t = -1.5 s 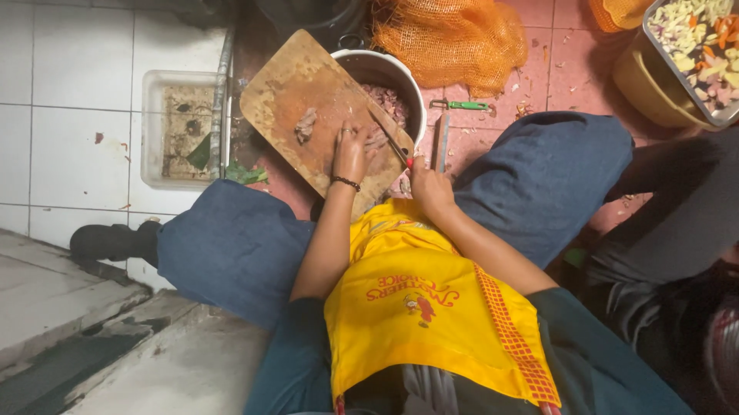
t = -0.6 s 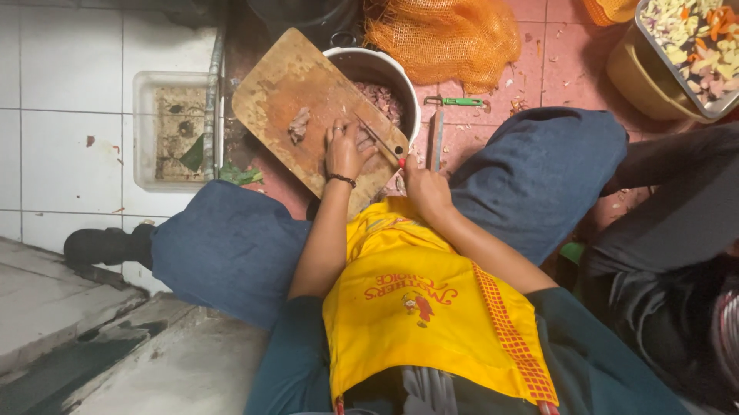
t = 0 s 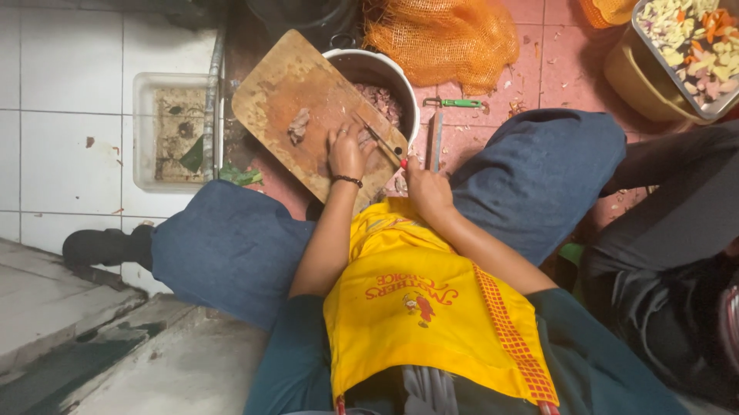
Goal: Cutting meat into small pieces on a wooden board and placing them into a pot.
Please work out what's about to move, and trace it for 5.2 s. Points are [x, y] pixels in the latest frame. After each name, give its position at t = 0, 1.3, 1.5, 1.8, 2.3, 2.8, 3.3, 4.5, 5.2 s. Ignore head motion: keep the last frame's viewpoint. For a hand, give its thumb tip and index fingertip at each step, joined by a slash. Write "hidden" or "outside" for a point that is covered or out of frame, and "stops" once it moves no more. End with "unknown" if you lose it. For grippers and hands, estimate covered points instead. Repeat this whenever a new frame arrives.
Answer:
red-handled knife: [385, 145] [387, 147] [378, 134] [382, 141] [378, 123] [375, 139] [380, 142] [368, 134] [366, 133]
right hand: [405, 174]/[414, 165] [410, 173]/[413, 167] [403, 160]/[405, 157] [402, 167]/[406, 160] [397, 148]/[406, 144] [404, 163]/[402, 159] [399, 164]/[405, 160] [391, 157]/[395, 155] [387, 158]/[390, 153]

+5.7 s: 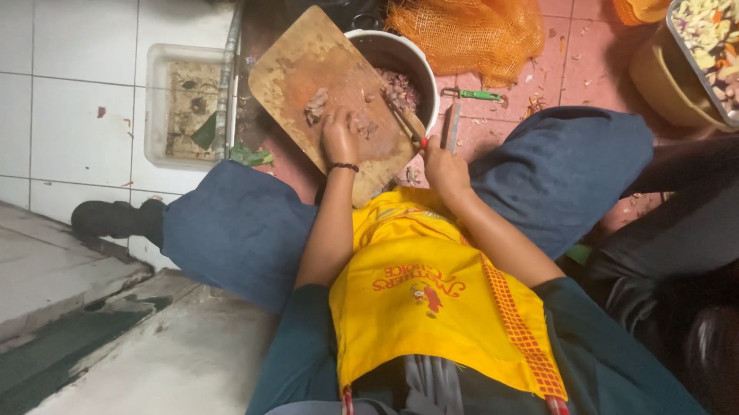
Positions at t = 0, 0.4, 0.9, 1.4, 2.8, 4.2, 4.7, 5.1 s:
red-handled knife: [409, 127] [402, 137] [392, 137] [397, 147] [399, 147] [407, 132] [402, 145] [387, 130]
pinkish piece of meat: [361, 124] [366, 118] [366, 117] [346, 117] [365, 123] [354, 123] [369, 128] [365, 122]
left hand: [353, 117]/[349, 112] [374, 127]/[372, 121] [373, 123]/[369, 121] [348, 121]/[347, 112] [370, 128]/[366, 123] [362, 129]/[357, 119] [373, 127]/[370, 122] [370, 122]/[369, 119]
right hand: [423, 149]/[433, 148] [425, 166]/[434, 164] [401, 180]/[415, 164] [421, 174]/[429, 169] [421, 174]/[428, 171] [424, 155]/[432, 155] [425, 170]/[432, 169] [407, 153]/[414, 151]

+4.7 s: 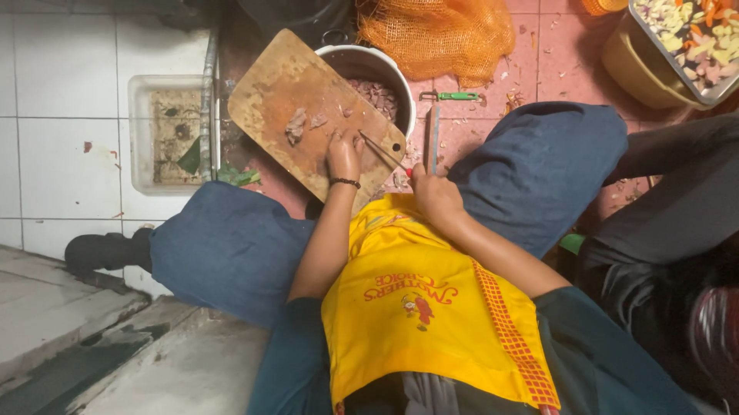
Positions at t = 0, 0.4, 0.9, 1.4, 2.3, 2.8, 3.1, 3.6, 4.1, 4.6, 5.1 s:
red-handled knife: [389, 156] [374, 141] [386, 166] [382, 162] [382, 158] [379, 140] [371, 157] [381, 136] [339, 150] [385, 133] [391, 152]
greyish chunk of meat: [296, 126] [296, 126] [296, 126] [296, 126] [296, 126] [296, 126] [283, 117] [320, 134] [310, 130] [313, 122] [313, 122]
left hand: [360, 140]/[356, 136] [357, 135]/[355, 132] [355, 144]/[351, 142] [349, 137]/[346, 133] [352, 137]/[348, 134] [348, 139]/[347, 136] [306, 121]/[295, 111] [321, 126]/[318, 125] [286, 133]/[284, 132] [348, 142]/[348, 130] [355, 140]/[354, 132]
right hand: [415, 178]/[422, 176] [396, 163]/[403, 160] [408, 188]/[417, 186] [400, 186]/[409, 180] [397, 188]/[413, 177] [396, 166]/[406, 161] [403, 174]/[406, 167] [399, 161]/[409, 154] [368, 166]/[370, 169] [400, 161]/[410, 157] [409, 180]/[420, 176]

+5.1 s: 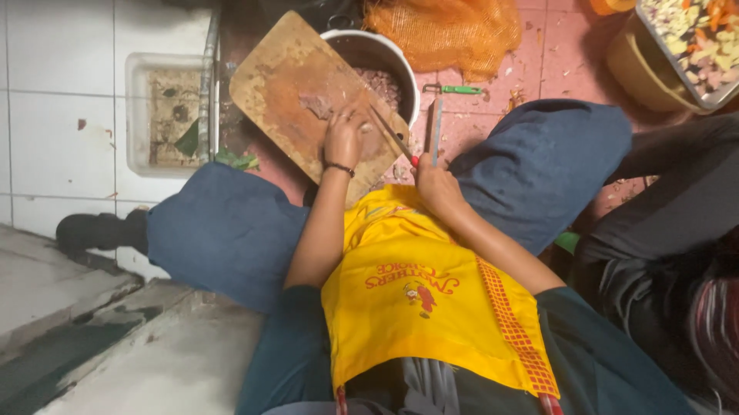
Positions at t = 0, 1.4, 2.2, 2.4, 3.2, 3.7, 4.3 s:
red-handled knife: [397, 139] [391, 144] [399, 123] [399, 126] [376, 135] [368, 135] [383, 149]
left hand: [362, 125]/[361, 117] [362, 124]/[361, 124] [358, 124]/[368, 112] [362, 123]/[363, 114] [359, 122]/[354, 118] [357, 139]/[350, 134] [351, 123]/[350, 121]
right hand: [414, 169]/[425, 165] [402, 177]/[415, 163] [415, 151]/[425, 149] [419, 150]/[425, 148] [398, 162]/[403, 158] [394, 155]/[395, 149] [398, 176]/[412, 170]

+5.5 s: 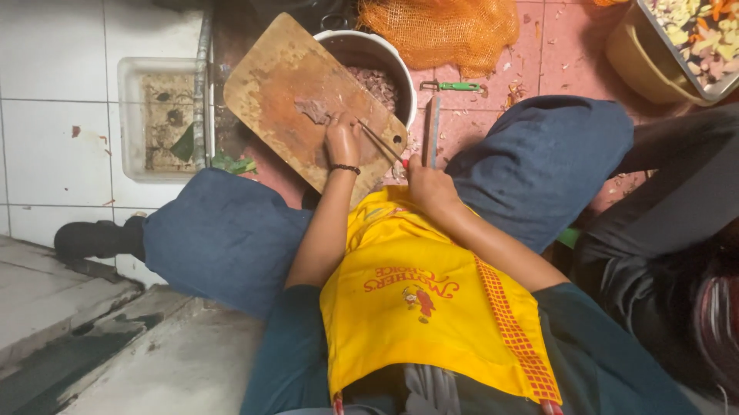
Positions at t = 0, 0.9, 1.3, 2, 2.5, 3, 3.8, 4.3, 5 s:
red-handled knife: [386, 146] [379, 141] [374, 135] [390, 130] [373, 140] [354, 124] [378, 147] [379, 131] [376, 142]
greyish chunk of meat: [313, 111] [313, 111] [313, 111] [317, 117] [347, 130] [347, 124] [350, 120] [335, 125] [342, 125]
left hand: [358, 125]/[354, 122] [355, 130]/[354, 127] [355, 123]/[355, 124] [324, 119]/[327, 115] [344, 122]/[341, 115] [340, 117]/[343, 119] [339, 118]/[338, 112] [341, 125]/[332, 117] [347, 123]/[340, 118]
right hand: [401, 179]/[416, 167] [407, 174]/[412, 167] [392, 164]/[401, 159] [410, 153]/[418, 151] [399, 170]/[403, 162] [383, 151]/[383, 145] [398, 181]/[410, 170] [401, 159]/[409, 153] [402, 165]/[407, 160]

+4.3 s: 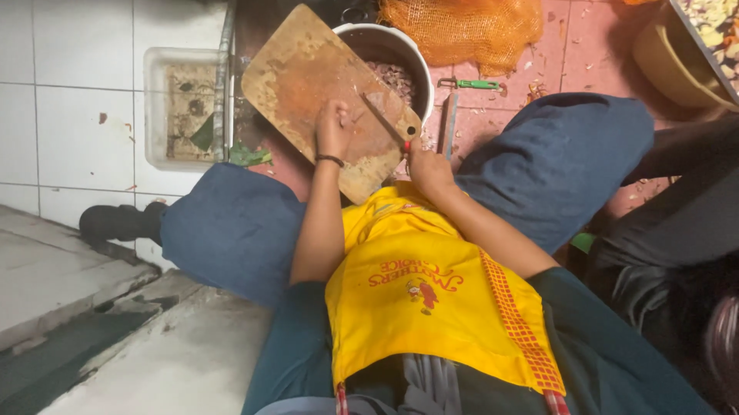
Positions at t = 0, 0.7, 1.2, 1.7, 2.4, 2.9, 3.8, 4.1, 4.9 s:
red-handled knife: [389, 126] [385, 136] [379, 124] [382, 136] [384, 136] [389, 139] [390, 136] [382, 146] [382, 145]
right hand: [410, 154]/[417, 148] [410, 159]/[416, 155] [408, 154]/[405, 149] [405, 156]/[410, 154] [412, 163]/[417, 159] [411, 160]/[419, 159] [414, 159]/[421, 160] [401, 165]/[408, 164] [402, 166]/[410, 163]

